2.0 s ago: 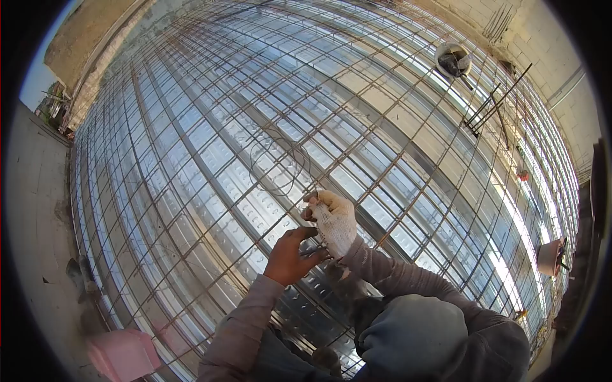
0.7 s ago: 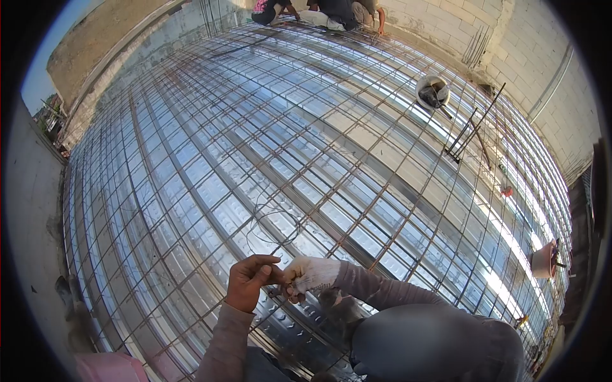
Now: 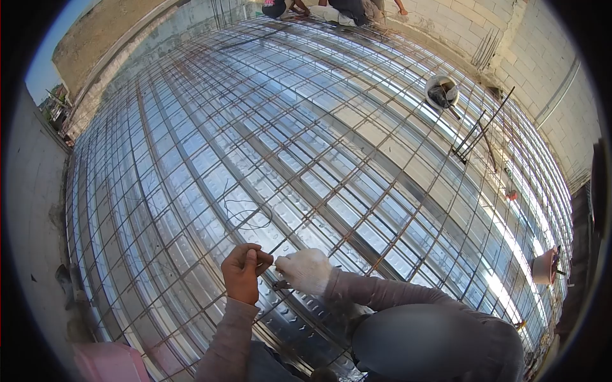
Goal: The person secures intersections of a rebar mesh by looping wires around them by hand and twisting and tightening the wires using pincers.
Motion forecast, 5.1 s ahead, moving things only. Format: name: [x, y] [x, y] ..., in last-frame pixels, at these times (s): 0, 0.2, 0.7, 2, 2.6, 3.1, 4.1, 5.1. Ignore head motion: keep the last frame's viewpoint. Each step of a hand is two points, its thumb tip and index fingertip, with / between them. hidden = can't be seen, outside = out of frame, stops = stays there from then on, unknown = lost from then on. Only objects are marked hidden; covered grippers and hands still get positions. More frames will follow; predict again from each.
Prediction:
steel pincers: [290, 283] [289, 281] [295, 279] [299, 279] [296, 280] [301, 278] [327, 270] [317, 275]
coil of thin tie wire: [246, 210] [243, 216] [174, 224] [225, 232] [223, 232] [207, 252] [251, 242] [230, 234]
left hand: [256, 249]/[262, 249] [250, 247]/[258, 247] [199, 238]/[204, 235] [251, 241]/[263, 239] [244, 247]/[255, 247] [248, 237]/[255, 235] [263, 235]/[269, 232] [243, 227]/[246, 217]
right hand: [286, 276]/[285, 272] [285, 276]/[284, 274] [306, 262]/[304, 260] [291, 262]/[291, 258] [291, 263]/[296, 257] [293, 260]/[291, 261] [297, 292]/[286, 291] [317, 269]/[314, 271]

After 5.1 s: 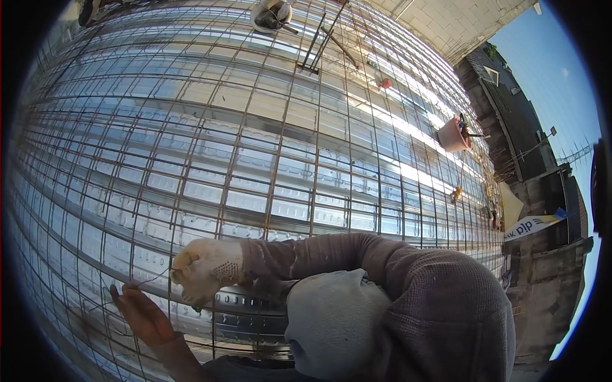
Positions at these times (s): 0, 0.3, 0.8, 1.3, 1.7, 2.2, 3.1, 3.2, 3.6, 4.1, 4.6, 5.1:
steel pincers: [203, 298] [208, 291] [205, 290] [192, 301] [202, 294] [196, 300] [203, 297] [200, 297] [200, 300] [211, 287] [208, 291] [278, 184]
coil of thin tie wire: [111, 315] [139, 286] [116, 333] [90, 238] [82, 251] [110, 283] [151, 347] [161, 356] [220, 360] [223, 356] [216, 351] [248, 298]
left hand: [117, 294]/[115, 279] [147, 286]/[142, 273] [114, 299]/[107, 295] [133, 283]/[142, 279] [114, 301]/[123, 297] [136, 288]/[142, 279] [170, 299]/[168, 286] [175, 299]/[176, 290] [182, 300]/[192, 300] [152, 313]/[160, 306] [153, 308]/[156, 297] [186, 258]/[180, 246]
right hand: [198, 294]/[198, 293] [206, 268]/[205, 266] [184, 267]/[179, 268] [178, 291]/[178, 297] [194, 286]/[194, 280] [178, 300]/[181, 299] [194, 306]/[189, 304] [189, 290]/[184, 287] [194, 297]/[196, 291] [196, 253]/[196, 244] [215, 283]/[209, 278] [298, 203]/[297, 184]

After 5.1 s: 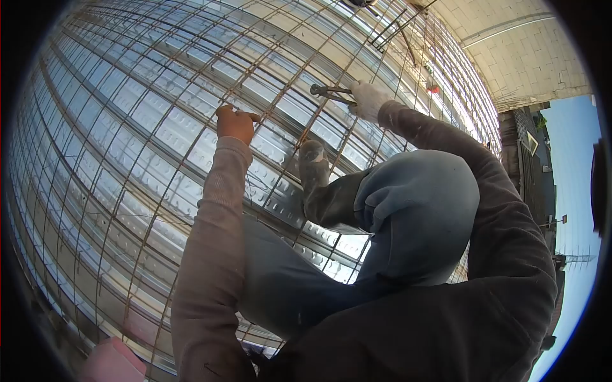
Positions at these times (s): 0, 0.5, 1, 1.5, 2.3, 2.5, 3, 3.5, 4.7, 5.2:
steel pincers: [337, 94] [376, 87] [378, 98] stops
coil of thin tie wire: [268, 177] [293, 150] [332, 131] [319, 133] [319, 117] [312, 120] [319, 122] [305, 122] [296, 109] [301, 81]
left hand: [236, 111]/[232, 105] [280, 100]/[287, 95] [334, 111]/[334, 109] [338, 123]/[337, 128] [345, 112]/[345, 112] [343, 112]/[344, 115] [345, 113]/[347, 117] [336, 118]/[338, 121] [319, 107]/[322, 109] [311, 88]/[316, 93]
right hand: [351, 106]/[356, 93] [382, 99]/[387, 93] [346, 100]/[341, 100] [329, 120]/[323, 120] [345, 105]/[343, 106] [343, 109]/[342, 110] [337, 108]/[336, 109] [333, 116]/[332, 117] [333, 106]/[330, 102] [339, 113]/[334, 110]

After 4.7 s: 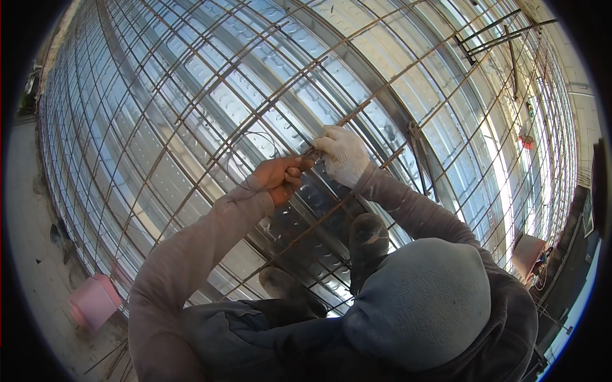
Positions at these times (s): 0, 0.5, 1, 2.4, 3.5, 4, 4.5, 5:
steel pincers: [422, 157] [422, 157] [422, 157] [422, 157] [422, 157] [418, 152] [367, 175] [353, 171]
coil of thin tie wire: [251, 158] [280, 103] [267, 107] hidden [358, 195] [349, 204] hidden hidden
left hand: [296, 156]/[304, 157] [299, 115]/[311, 122] [297, 114]/[304, 120] [211, 164]/[216, 169] [321, 170]/[328, 171] [326, 184]/[335, 179] [308, 207]/[307, 182] [316, 215]/[308, 190]
right hand: [323, 158]/[319, 149] [328, 173]/[321, 167] [338, 157]/[326, 152] [315, 158]/[318, 156] [408, 178]/[427, 158] [419, 170]/[430, 161] [383, 197]/[387, 193] [382, 192]/[377, 181]

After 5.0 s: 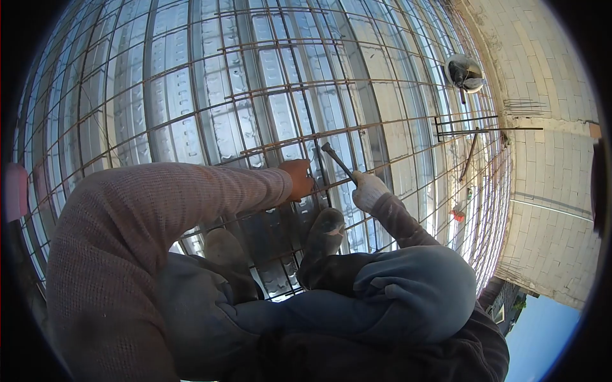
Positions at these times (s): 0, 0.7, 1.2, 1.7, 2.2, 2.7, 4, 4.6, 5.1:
steel pincers: [342, 165] [337, 154] [334, 143] [332, 139] [341, 141] [344, 140] [341, 149] [334, 152] [333, 146]
left hand: [312, 181]/[306, 162] [325, 194]/[325, 184] [337, 180]/[327, 183] [335, 184]/[325, 175] [333, 188]/[325, 172] [315, 146]/[315, 128] [314, 175]/[313, 170] [327, 131]/[333, 139] [330, 141]/[337, 147]
right hand: [359, 189]/[355, 182] [355, 174]/[357, 170] [361, 161]/[364, 158] [358, 157]/[361, 155] [365, 147]/[368, 144] [370, 149]/[373, 144] [358, 160]/[365, 162] [345, 170]/[345, 178] [352, 148]/[347, 167]

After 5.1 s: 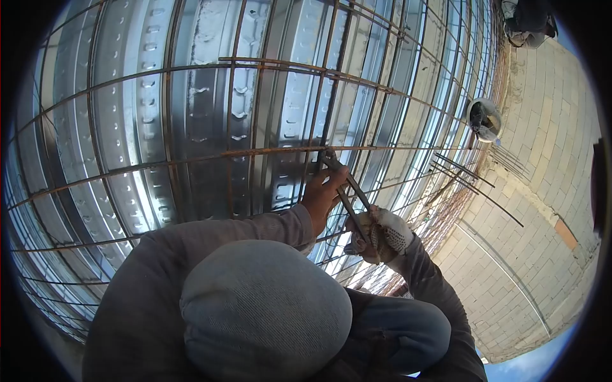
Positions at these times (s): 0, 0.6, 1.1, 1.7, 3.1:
steel pincers: [352, 198] [358, 200] [368, 197] [354, 205] [361, 195]
left hand: [342, 169]/[345, 174] [360, 168]/[361, 182] [360, 154]/[368, 166] [346, 162]/[356, 177] [357, 153]/[358, 167]
right hand: [372, 210]/[355, 227] [367, 229]/[371, 230] [371, 233]/[397, 207] [382, 214]/[357, 238] [368, 234]/[388, 229]

